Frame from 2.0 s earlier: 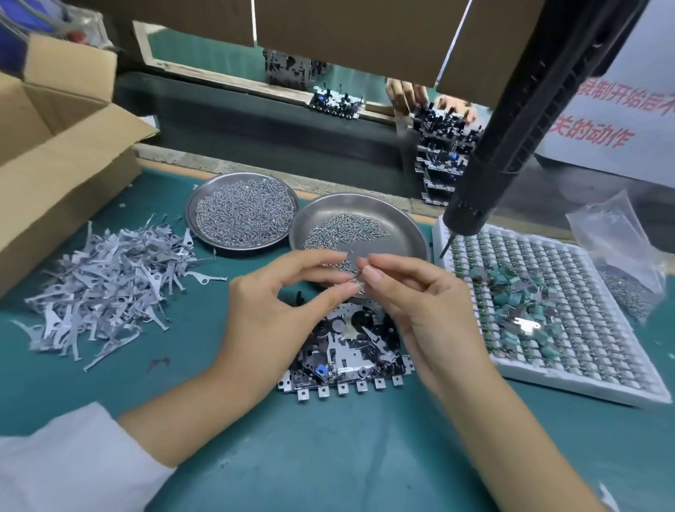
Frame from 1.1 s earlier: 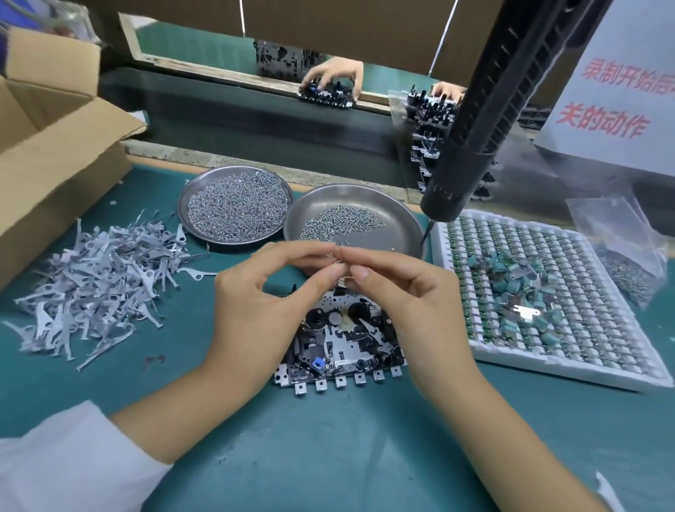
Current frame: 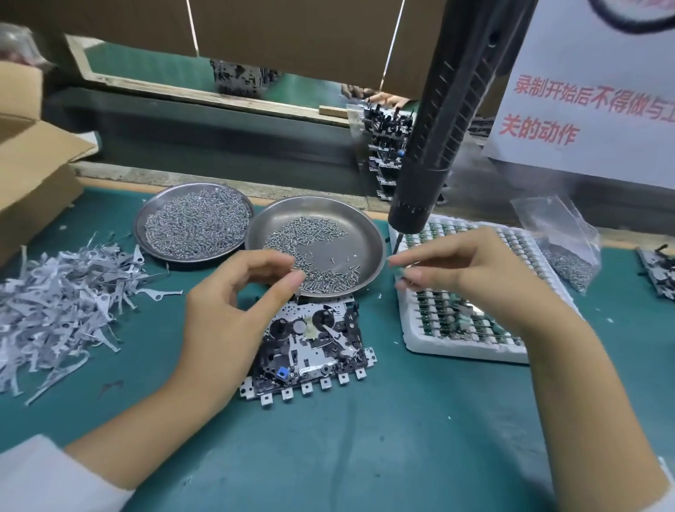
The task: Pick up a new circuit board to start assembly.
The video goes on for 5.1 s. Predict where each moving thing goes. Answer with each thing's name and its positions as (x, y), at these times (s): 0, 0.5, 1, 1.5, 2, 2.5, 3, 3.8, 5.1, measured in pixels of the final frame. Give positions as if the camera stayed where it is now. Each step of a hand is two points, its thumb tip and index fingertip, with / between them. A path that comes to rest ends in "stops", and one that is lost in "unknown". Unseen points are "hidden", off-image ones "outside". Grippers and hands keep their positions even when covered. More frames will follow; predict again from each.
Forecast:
black electric screwdriver: (456, 90) (456, 90) (456, 90) (456, 90) (456, 90) (456, 90) (456, 90) (456, 90) (453, 24)
small green and metal component: (402, 280) (323, 270) (314, 275) (311, 276) (311, 280) (309, 289) (315, 348) (304, 357) (313, 362)
left hand: (303, 278)/(298, 263) (306, 284)/(310, 262) (309, 284)/(312, 265) (307, 283)/(310, 264) (311, 288)/(317, 269) (313, 288)/(304, 254) (288, 315)/(299, 303) (305, 360)/(310, 331) (323, 377)/(321, 356)
right hand: (401, 277)/(389, 261) (328, 286)/(318, 256) (324, 278)/(313, 259) (321, 280)/(310, 267) (317, 281)/(308, 265) (314, 292)/(301, 274) (320, 358)/(313, 343) (312, 370)/(304, 364) (387, 96)/(493, 28)

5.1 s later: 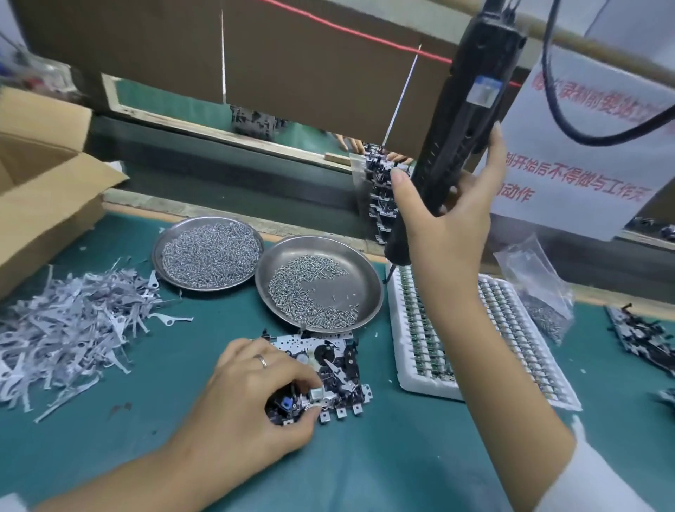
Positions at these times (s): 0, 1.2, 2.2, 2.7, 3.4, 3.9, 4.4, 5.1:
black electric screwdriver: (456, 137) (403, 258) (410, 257) (413, 254) (438, 251) (426, 242) (454, 145) (454, 145)
right hand: (397, 170)/(482, 127) (350, 269)/(374, 271) (351, 276)/(376, 277) (352, 279)/(379, 276) (380, 266)/(402, 260) (366, 262)/(390, 253) (351, 338)/(338, 329) (334, 353)/(317, 347)

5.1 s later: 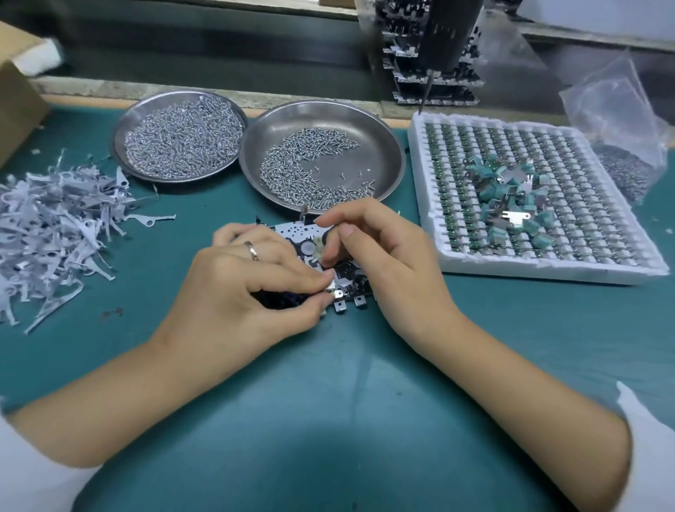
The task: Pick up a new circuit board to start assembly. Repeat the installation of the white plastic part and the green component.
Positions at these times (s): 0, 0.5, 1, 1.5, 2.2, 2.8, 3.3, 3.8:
black and silver mechanism board: (311, 268) (311, 268) (311, 268) (331, 303) outside outside stops
left hand: (336, 298)/(338, 278) (336, 295)/(339, 271) (314, 254)/(322, 236) (247, 191)/(276, 184) (296, 243)/(311, 228) (273, 168)/(291, 157) unknown
right hand: (343, 235)/(319, 228) (342, 236)/(318, 229) (355, 234)/(329, 228) (281, 384)/(288, 350) outside (362, 245)/(350, 229) (395, 219)/(368, 200) (391, 216)/(363, 192)

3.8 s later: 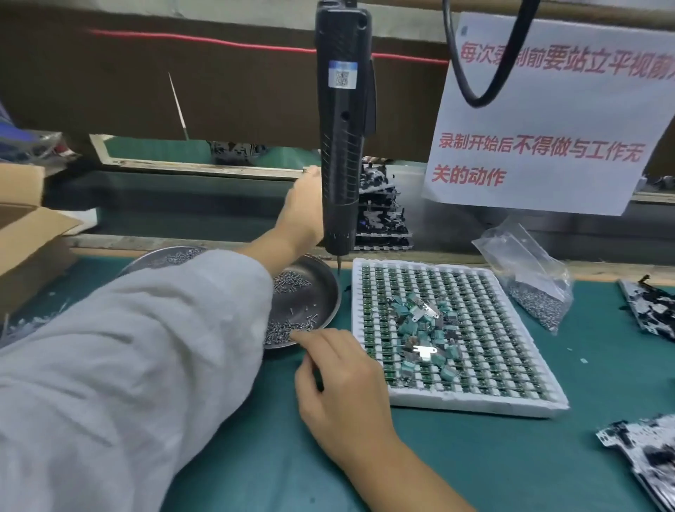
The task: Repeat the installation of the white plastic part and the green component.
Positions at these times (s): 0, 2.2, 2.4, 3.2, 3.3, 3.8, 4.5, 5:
white plastic lever: hidden hidden outside (231, 396) (235, 399) (220, 417) (213, 430) (220, 428)
right hand: (308, 354)/(291, 332) (222, 463)/(238, 408) (224, 461)/(238, 408) (241, 393)/(225, 373) (245, 394)/(232, 380) (238, 410)/(232, 398) (229, 442)/(221, 418) (248, 417)/(239, 406)

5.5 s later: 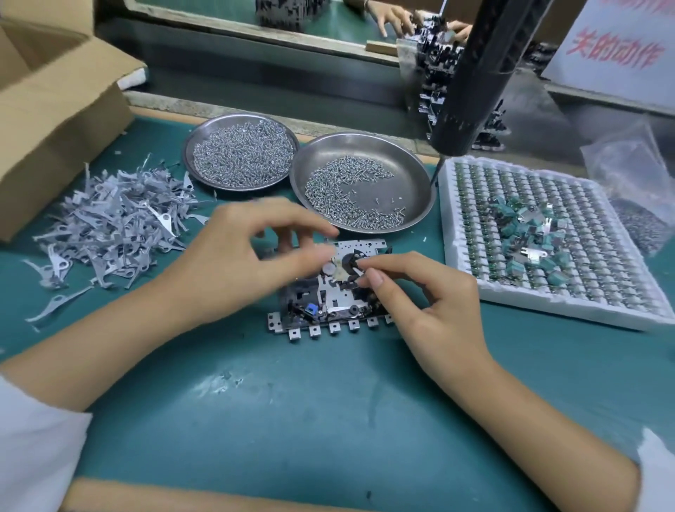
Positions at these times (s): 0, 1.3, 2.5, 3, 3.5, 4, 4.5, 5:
small green and metal component: hidden hidden hidden hidden hidden hidden (503, 208) (464, 202)
left hand: (334, 256)/(337, 238) (277, 149)/(275, 180) (349, 210)/(346, 188) (355, 215)/(352, 194) (363, 223)/(371, 192) (346, 208)/(356, 189) (351, 214)/(359, 192) (353, 214)/(360, 196)
right hand: (370, 272)/(358, 261) (367, 213)/(368, 206) (360, 208)/(354, 185) (355, 227)/(360, 197) (403, 220)/(397, 191) (539, 217)/(522, 212) (516, 213)/(503, 194) (465, 202)/(448, 188)

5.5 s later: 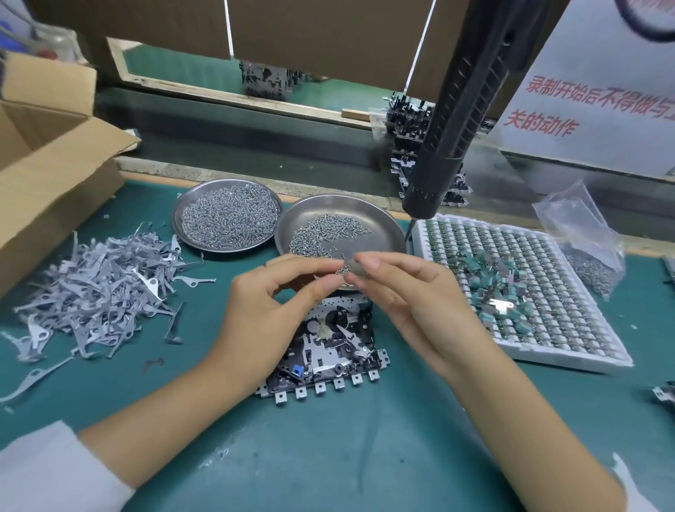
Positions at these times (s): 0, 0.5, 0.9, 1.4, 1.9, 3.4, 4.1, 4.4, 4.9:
black electric screwdriver: (468, 90) (468, 90) (468, 90) (468, 90) (468, 90) (468, 90) (468, 90) (466, 60) (405, 195)
small green and metal component: (353, 268) (345, 275) (346, 276) (339, 282) (337, 331) (322, 359) (328, 361) (325, 362) (322, 362)
left hand: (341, 280)/(348, 260) (341, 280)/(344, 264) (346, 284)/(350, 267) (346, 288)/(338, 250) (333, 334)/(337, 290) (326, 377)/(315, 350) (336, 373)/(332, 357) stops
right hand: (365, 265)/(351, 258) (354, 286)/(342, 266) (347, 282)/(341, 264) (343, 289)/(334, 276) (341, 335)/(335, 324) (333, 374)/(318, 357) (421, 143)/(505, 88) (405, 126)/(499, 54) (340, 232)/(382, 208)

